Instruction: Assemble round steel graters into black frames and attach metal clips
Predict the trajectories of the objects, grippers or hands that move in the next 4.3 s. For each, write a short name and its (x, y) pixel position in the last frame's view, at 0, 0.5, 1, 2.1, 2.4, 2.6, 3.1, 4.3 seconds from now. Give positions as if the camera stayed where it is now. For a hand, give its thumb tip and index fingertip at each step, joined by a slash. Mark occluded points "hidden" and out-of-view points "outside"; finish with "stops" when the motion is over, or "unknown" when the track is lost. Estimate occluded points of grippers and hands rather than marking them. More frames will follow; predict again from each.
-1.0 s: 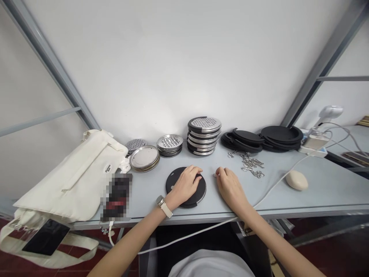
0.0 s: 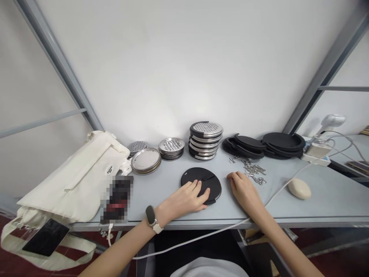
steel grater in black frame: (201, 185) (209, 176) (217, 117) (207, 123) stops
solid round steel plate: (146, 158) (146, 158) (146, 158) (146, 158) (146, 158) (146, 158) (146, 157) (189, 193)
left hand: (206, 207)/(210, 190) (210, 183)/(214, 169) (184, 180)/(189, 169) (183, 181)/(189, 177) (166, 169)/(170, 166) (156, 164)/(155, 164) (153, 163)/(153, 166) (189, 214)/(195, 225)
right hand: (233, 179)/(228, 179) (222, 178)/(218, 172) (236, 115)/(232, 121) (220, 120)/(224, 124) (227, 117)/(229, 122) (232, 125)/(235, 126) (218, 147)/(220, 146) (219, 152)/(218, 149)

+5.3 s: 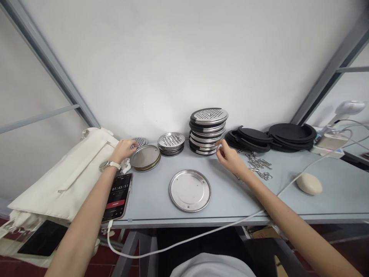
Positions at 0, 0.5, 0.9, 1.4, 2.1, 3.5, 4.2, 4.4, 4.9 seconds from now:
flat perforated steel disc: (138, 142) (138, 142) (142, 134) (184, 187) (193, 188) stops
left hand: (136, 147)/(137, 147) (138, 148)/(139, 146) (144, 142)/(144, 139) (180, 202)/(185, 199) (194, 209)/(199, 207) (181, 212)/(190, 210) (182, 210)/(187, 212) stops
right hand: (217, 151)/(214, 147) (216, 152)/(213, 148) (216, 154)/(213, 149) (213, 158)/(209, 155) (201, 173)/(202, 175) (193, 194)/(187, 187) (189, 204)/(183, 181) (189, 202)/(184, 182) (190, 202)/(186, 186)

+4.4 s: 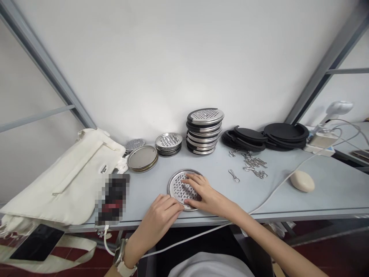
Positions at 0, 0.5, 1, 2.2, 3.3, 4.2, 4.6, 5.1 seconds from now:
right hand: (187, 202)/(181, 182) (188, 202)/(183, 186) (188, 201)/(185, 186) (177, 185)/(175, 183) (178, 180)/(179, 182) (196, 180)/(190, 185) (196, 188)/(186, 185) (212, 174)/(204, 170)

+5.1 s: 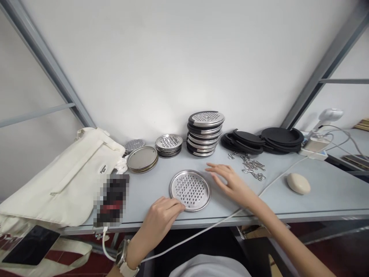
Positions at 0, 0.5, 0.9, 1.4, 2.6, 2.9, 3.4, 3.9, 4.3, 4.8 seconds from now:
solid round steel plate: (190, 191) (198, 184) stops
perforated steel grater lid: (169, 142) (169, 142) (169, 142) (169, 142) (170, 138) (170, 136) (164, 130) (167, 132) (173, 130) (194, 181)
bunch of perforated steel lids: (169, 148) (169, 148) (169, 148) (169, 148) (170, 144) (170, 141) (167, 135) (169, 138) (167, 143) (167, 143)
left hand: (179, 211)/(186, 211) (175, 200)/(184, 194) (151, 164)/(149, 165) (149, 164)/(148, 166) (167, 142)/(169, 144) (167, 142)/(169, 144) (159, 136)/(160, 137) (161, 139)/(164, 140) (165, 136)/(164, 136) (175, 181)/(175, 182)
right hand: (213, 175)/(205, 171) (212, 167)/(206, 167) (211, 170)/(206, 170) (211, 171)/(206, 172) (212, 171)/(206, 172) (212, 172)/(206, 172) (212, 172)/(206, 173) (212, 172)/(207, 174) (210, 170)/(205, 168) (212, 166)/(204, 163)

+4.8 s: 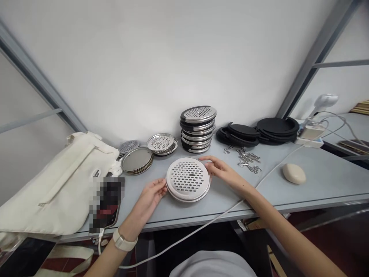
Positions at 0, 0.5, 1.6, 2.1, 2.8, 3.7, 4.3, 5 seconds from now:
perforated steel grater lid: (188, 179) (187, 179) (186, 183) (189, 184) (189, 184) (193, 185) stops
round black frame: (243, 131) (243, 131) (243, 131) (243, 131) hidden (228, 158) (164, 181) (152, 191)
left hand: (168, 181)/(168, 182) (170, 185)/(167, 181) (173, 187)/(169, 183) (175, 190)/(172, 186) (175, 190)/(172, 187) (176, 193)/(175, 189) (159, 183)/(156, 186) (138, 180)/(142, 179)
right hand: (205, 163)/(198, 160) (201, 174)/(197, 169) (215, 162)/(209, 153) (247, 136)/(246, 134) unknown

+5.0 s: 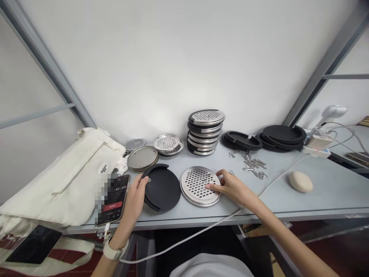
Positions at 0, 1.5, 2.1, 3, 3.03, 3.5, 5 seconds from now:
perforated steel grater lid: (201, 185) (194, 193) (191, 192) (187, 190) (187, 190) (188, 188) (187, 184)
round black frame: (161, 188) (176, 193) (180, 193) (182, 192) (182, 192) (183, 190) (182, 188)
left hand: (146, 177)/(149, 176) (167, 188)/(166, 184) (168, 187)/(165, 180) (169, 188)/(168, 180) (168, 188)/(167, 180) (168, 198)/(170, 176) (183, 203)/(184, 184)
right hand: (207, 184)/(216, 179) (204, 189)/(206, 183) (207, 214)/(201, 176) (201, 210)/(196, 175) (202, 209)/(196, 175) (234, 174)/(231, 168) unknown

